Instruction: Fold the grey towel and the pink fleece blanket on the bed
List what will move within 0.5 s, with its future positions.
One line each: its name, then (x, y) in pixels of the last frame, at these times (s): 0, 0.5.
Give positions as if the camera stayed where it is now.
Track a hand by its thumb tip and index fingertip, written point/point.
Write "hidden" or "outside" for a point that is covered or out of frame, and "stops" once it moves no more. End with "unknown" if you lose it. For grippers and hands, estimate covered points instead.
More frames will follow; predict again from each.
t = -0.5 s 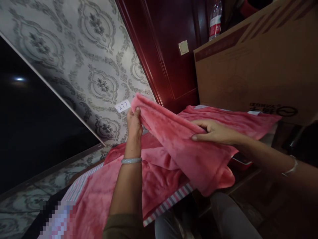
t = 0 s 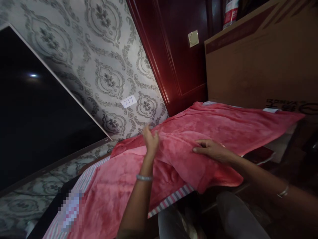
pink fleece blanket: (171, 156) (165, 157)
left hand: (157, 130)/(155, 126) (186, 159)/(192, 149)
right hand: (191, 151)/(196, 154) (198, 149)/(192, 156)

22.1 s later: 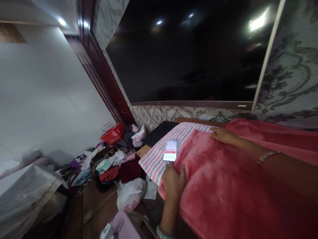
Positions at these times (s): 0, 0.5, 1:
pink fleece blanket: (241, 179) (230, 173) (227, 174)
right hand: (209, 134)/(209, 129) (207, 128)/(207, 129) unknown

